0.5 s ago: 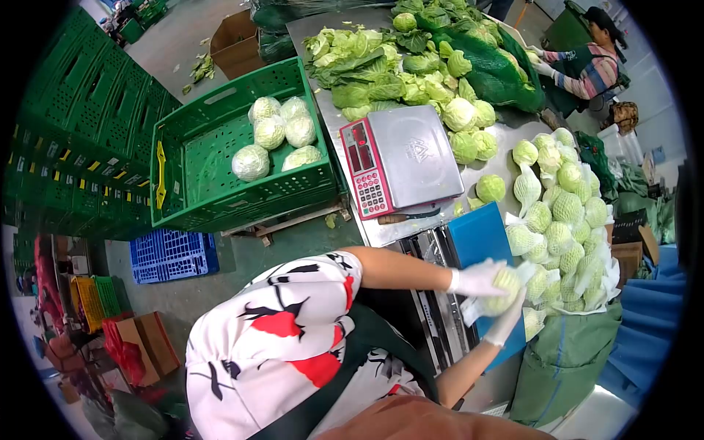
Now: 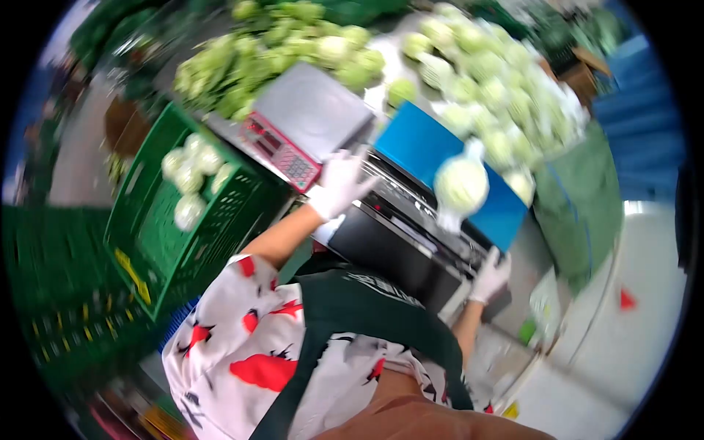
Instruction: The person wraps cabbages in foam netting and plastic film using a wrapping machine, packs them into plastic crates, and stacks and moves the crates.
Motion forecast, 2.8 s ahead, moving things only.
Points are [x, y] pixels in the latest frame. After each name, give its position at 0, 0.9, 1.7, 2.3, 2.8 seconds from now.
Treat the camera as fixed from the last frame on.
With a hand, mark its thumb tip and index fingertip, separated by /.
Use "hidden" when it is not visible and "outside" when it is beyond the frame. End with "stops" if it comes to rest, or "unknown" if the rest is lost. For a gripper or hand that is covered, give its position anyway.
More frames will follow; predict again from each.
cabbage in white foam net: [461, 185] [461, 185] [406, 272] [389, 271] [375, 288]
clear plastic film sheet: hidden [456, 159] [410, 249] [389, 273] [376, 286]
left hand: [377, 178]/[367, 147] [446, 183]/[458, 114] [405, 262]/[397, 266] [357, 243]/[367, 236] [363, 260]/[376, 255]
right hand: [494, 248]/[504, 251] [485, 214]/[509, 170] [429, 270]/[410, 267] [426, 301]/[418, 307] [373, 268]/[362, 259]

